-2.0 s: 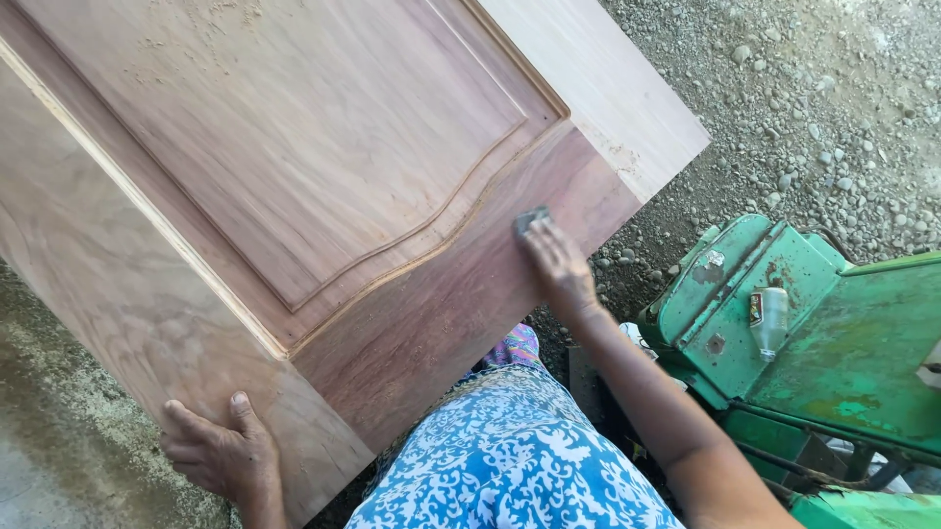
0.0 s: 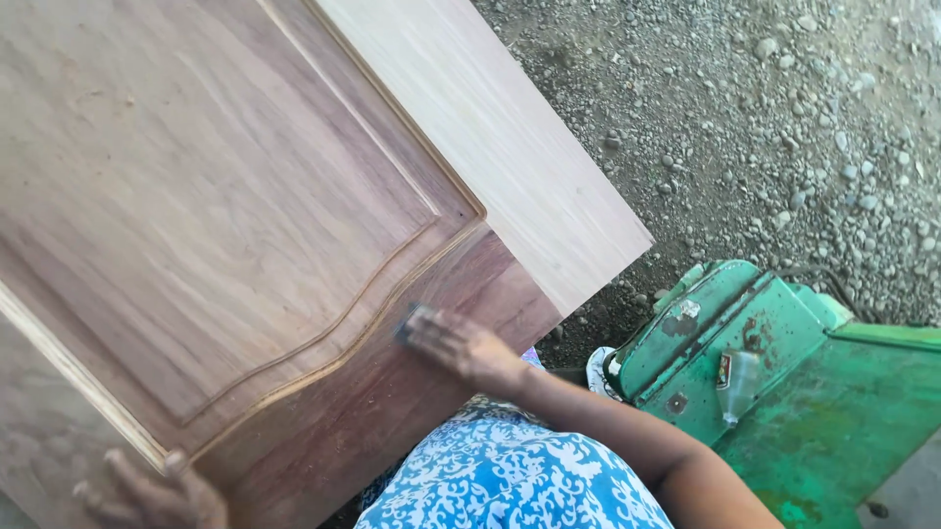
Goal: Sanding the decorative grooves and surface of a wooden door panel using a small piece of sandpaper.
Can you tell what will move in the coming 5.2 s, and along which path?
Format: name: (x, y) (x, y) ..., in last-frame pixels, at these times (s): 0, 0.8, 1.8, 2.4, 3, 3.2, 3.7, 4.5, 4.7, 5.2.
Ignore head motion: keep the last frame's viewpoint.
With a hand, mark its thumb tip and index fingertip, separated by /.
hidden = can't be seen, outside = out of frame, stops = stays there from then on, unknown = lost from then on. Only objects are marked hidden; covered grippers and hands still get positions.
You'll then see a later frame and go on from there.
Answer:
small gray piece of sandpaper: (412, 325) (420, 292) (478, 266) outside outside (381, 463) (356, 494) outside outside outside
left hand: (156, 459)/(100, 473) (342, 386)/(298, 364) (482, 276)/(463, 259) outside outside (385, 470)/(382, 470) (378, 499)/(364, 493) outside outside outside
right hand: (438, 361)/(404, 337) (451, 324)/(416, 298) (500, 141)/(520, 94) (431, 95)/(455, 48) (418, 88)/(438, 42) (416, 83)/(436, 40) (411, 82)/(431, 38) (422, 73)/(445, 31) (421, 70)/(437, 21) (410, 62)/(431, 18)

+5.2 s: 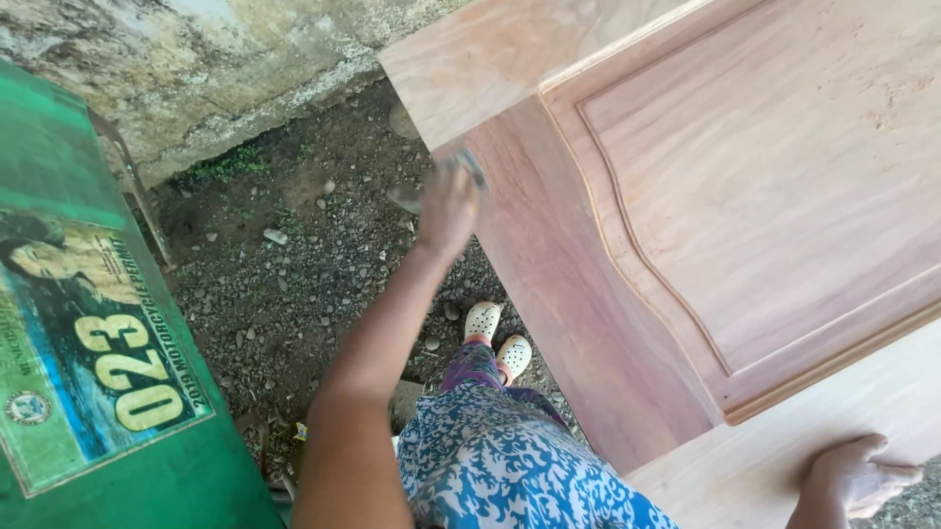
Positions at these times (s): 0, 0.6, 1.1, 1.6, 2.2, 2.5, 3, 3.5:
small gray piece of sandpaper: (469, 168) (519, 221) (542, 225) (564, 176) (528, 106) (630, 320) (640, 324) (565, 262)
left hand: (471, 187)/(466, 183) (515, 232)/(520, 223) (539, 221)/(537, 216) (561, 180)/(560, 190) (534, 130)/(531, 114) (619, 341)/(621, 332) (641, 340)/(641, 346) (561, 281)/(569, 274)
right hand: (886, 441)/(926, 475) (892, 431)/(916, 458) (911, 445)/outside (918, 436)/outside (918, 440)/outside (904, 435)/(940, 471) (878, 442)/(923, 480) (866, 436)/(918, 476)

